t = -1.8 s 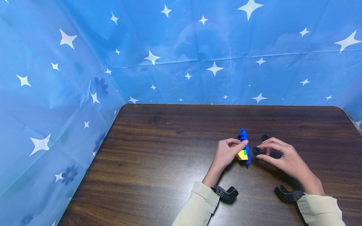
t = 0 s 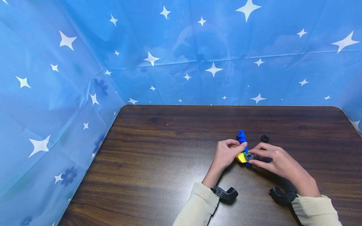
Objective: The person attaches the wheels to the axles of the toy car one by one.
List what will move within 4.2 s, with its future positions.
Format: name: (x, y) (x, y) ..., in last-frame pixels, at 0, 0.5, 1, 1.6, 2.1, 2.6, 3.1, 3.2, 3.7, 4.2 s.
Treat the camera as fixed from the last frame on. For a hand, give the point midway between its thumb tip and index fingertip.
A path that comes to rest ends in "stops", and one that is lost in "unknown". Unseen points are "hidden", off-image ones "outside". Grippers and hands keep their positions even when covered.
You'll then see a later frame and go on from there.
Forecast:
right hand: (241, 155) (242, 153) (241, 151) (240, 151) (244, 149) (255, 147) (259, 146) (260, 146) (263, 143) (263, 139)

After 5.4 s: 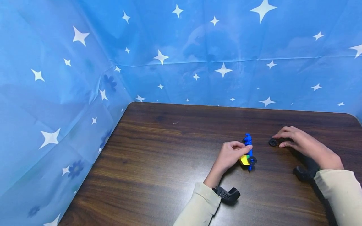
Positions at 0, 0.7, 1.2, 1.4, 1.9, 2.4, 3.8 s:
black toy wheel: (273, 143) (273, 142) (273, 143) (273, 142) (272, 142) (269, 142) (262, 142)
right hand: (265, 140) (263, 140) (264, 141) (264, 141) (263, 140) (261, 141) (255, 142)

